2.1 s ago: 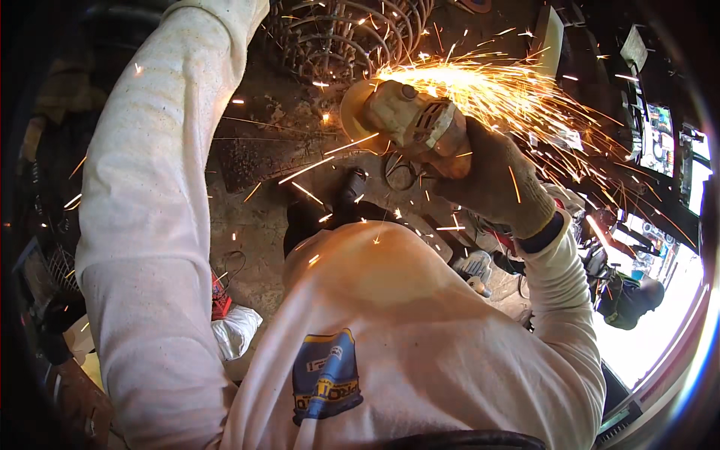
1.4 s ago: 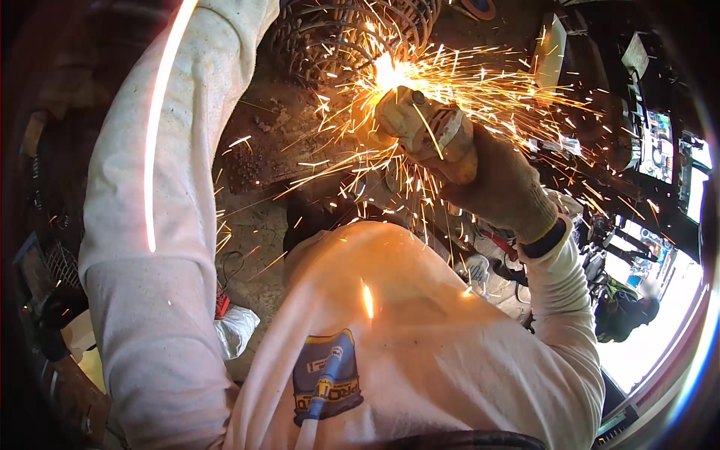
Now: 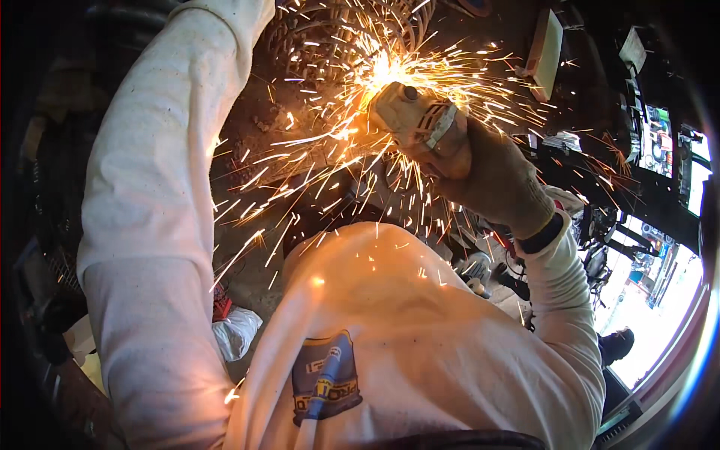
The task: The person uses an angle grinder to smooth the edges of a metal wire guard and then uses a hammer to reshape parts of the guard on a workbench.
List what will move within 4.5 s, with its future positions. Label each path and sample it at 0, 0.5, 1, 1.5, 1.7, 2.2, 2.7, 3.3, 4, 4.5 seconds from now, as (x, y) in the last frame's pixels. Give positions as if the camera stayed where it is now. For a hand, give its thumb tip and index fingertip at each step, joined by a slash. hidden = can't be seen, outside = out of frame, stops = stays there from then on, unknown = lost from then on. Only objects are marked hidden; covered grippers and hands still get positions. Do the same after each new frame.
orange and black angle grinder: (448, 148) (447, 160) (461, 158) (468, 153) (467, 154) (468, 139) (469, 137) (470, 136) (475, 130) (465, 132)
right hand: (439, 182)/(446, 128) (435, 187)/(449, 140) (451, 186)/(464, 136) (459, 187)/(467, 128) (458, 185)/(467, 128) (462, 169)/(469, 118) (463, 165)/(470, 121) (463, 162)/(466, 116) stops

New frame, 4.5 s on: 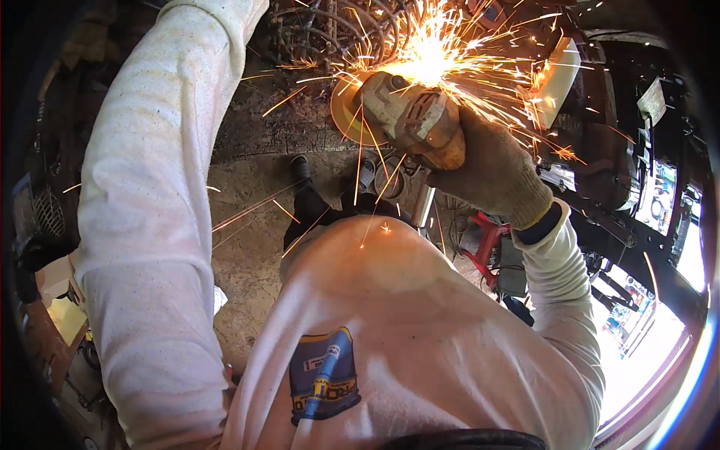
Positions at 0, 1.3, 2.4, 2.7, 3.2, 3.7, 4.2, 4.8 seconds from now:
orange and black angle grinder: (443, 143) (452, 138) (451, 138) (451, 138) (446, 136) (451, 139) (498, 169) (550, 146)
domed metal wire guard: (343, 25) (348, 23) (348, 23) (348, 21) (349, 21) (349, 21) (341, 10) (354, 3)
right hand: (436, 169)/(445, 122) (437, 160)/(452, 113) (435, 166)/(445, 113) (439, 164)/(451, 116) (433, 161)/(445, 114) (439, 170)/(448, 113) (477, 204)/(481, 170) (540, 151)/(525, 120)

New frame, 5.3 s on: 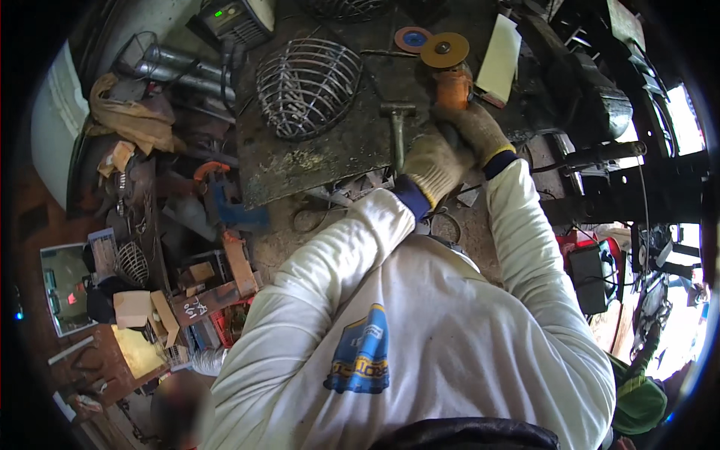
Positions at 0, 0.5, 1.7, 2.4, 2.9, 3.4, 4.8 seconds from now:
domed metal wire guard: (307, 87) (307, 87) (312, 82) (261, 110) (290, 125) (305, 155) (308, 164)
metal hammer with cylindrical head: (398, 137) (398, 137) (404, 143) (340, 119) (368, 134) (409, 126) (346, 184)
left hand: (470, 158)/(447, 140) (472, 152)/(434, 140) (322, 27)/(313, 33) (195, 115)/(208, 97) (226, 142)/(256, 121) (239, 163)/(264, 145) (280, 125)/(262, 131)
right hand: (436, 110)/(440, 108) (439, 112)/(455, 113) (402, 174)/(412, 164) (320, 148)/(332, 132) (348, 154)/(356, 135) (388, 140)/(381, 129) (348, 214)/(361, 184)

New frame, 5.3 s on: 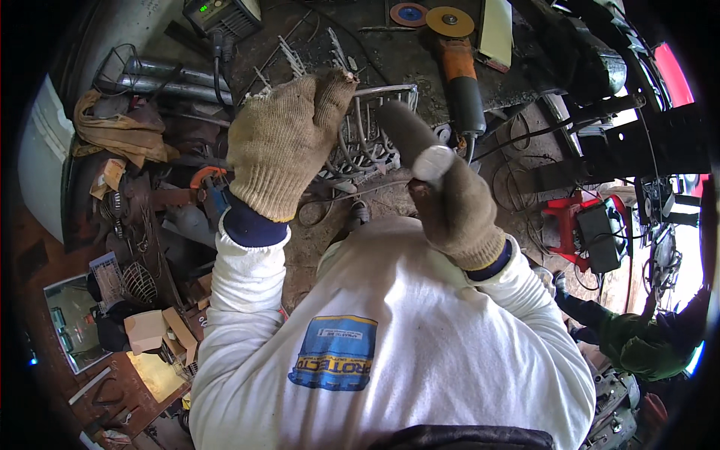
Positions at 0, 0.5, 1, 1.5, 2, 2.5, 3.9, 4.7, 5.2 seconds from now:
domed metal wire guard: (358, 135) (353, 132) (347, 121) (350, 128) (351, 108) (356, 111) (320, 118) (331, 129) (341, 127)
metal hammer with cylindrical head: (422, 152) (428, 153) (464, 154) (455, 151) (480, 152) (423, 136) (377, 149) (414, 143) (476, 140)
left hand: (329, 94)/(330, 77) (350, 84)/(317, 102) (354, 80)/(306, 105) (344, 85)/(301, 120) (341, 63)/(297, 96) (341, 79)/(316, 72) (281, 71)/(274, 81) (323, 92)/(289, 115) (331, 87)/(307, 97)
right hand: (410, 191)/(427, 139) (414, 194)/(430, 143) (435, 184)/(447, 147) (427, 180)/(448, 147) (432, 177)/(455, 144) (404, 180)/(428, 139) (379, 184)/(387, 148) (401, 177)/(411, 146) (430, 177)/(444, 148)

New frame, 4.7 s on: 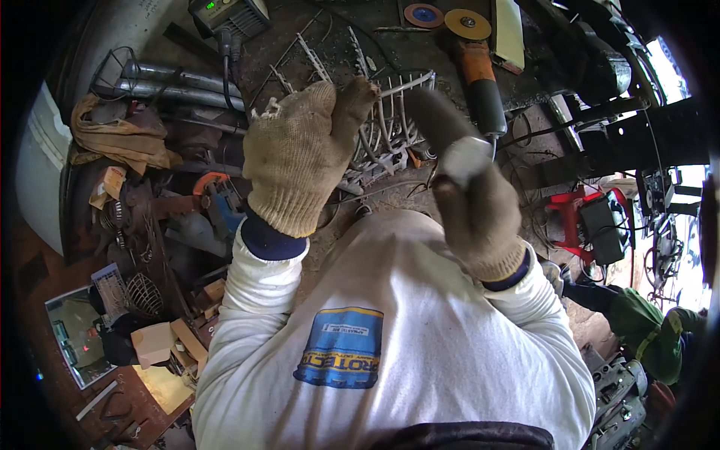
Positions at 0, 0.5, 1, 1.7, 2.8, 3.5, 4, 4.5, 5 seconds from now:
domed metal wire guard: (374, 130) (395, 130) (389, 142) (387, 131) (389, 123) (391, 130) (378, 131) (393, 137) (397, 129)
metal hammer with cylindrical head: (453, 146) (508, 143) (468, 172) (450, 181) (490, 144) (455, 158) (507, 181) (463, 175) (589, 291)
left hand: (366, 92)/(327, 115) (390, 88)/(352, 97) (337, 108)/(322, 105) (351, 121)/(318, 126) (374, 100)/(320, 125) (373, 105)/(323, 120) (356, 87)/(313, 106) (336, 116)/(320, 114) (386, 111)/(335, 125)
right hand: (441, 180)/(449, 149) (466, 179)/(477, 150) (434, 200)/(444, 174) (420, 214)/(434, 174) (457, 185)/(467, 149) (432, 198)/(451, 156) (464, 201)/(474, 168) (432, 208)/(453, 171) (499, 228)/(500, 181)

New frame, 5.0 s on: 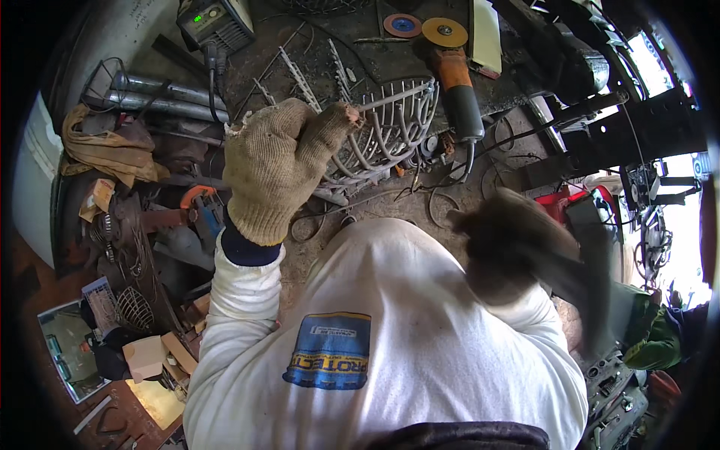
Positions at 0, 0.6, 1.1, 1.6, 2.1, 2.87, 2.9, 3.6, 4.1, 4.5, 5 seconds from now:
domed metal wire guard: (371, 135) (371, 121) (367, 105) (373, 108) (371, 107) (366, 120) (366, 121) (373, 129) (377, 122) (377, 110) (381, 110)
metal hammer with cylindrical head: (568, 279) (445, 159) (502, 174) (445, 144) (624, 241) (447, 156) (446, 156) (439, 170) (577, 282) (482, 156) (592, 234)
left hand: (360, 118)/(313, 133) (349, 100)/(313, 122) (353, 93)/(305, 117) (371, 92)/(327, 104) (360, 83)/(323, 100) (321, 106)/(297, 112) (320, 108)/(296, 113) (323, 134)/(300, 126) (337, 108)/(312, 115) (335, 94)/(312, 99) (338, 103)/(312, 109)
right hand: (473, 224)/(471, 178) (422, 193)/(437, 165) (450, 189)/(459, 156) (446, 169)/(448, 155) (536, 218)/(524, 175) (427, 189)/(437, 162) (425, 189)/(435, 162) (417, 206)/(430, 173) (469, 220)/(466, 187) (441, 182)/(458, 151) (476, 183)/(479, 158)

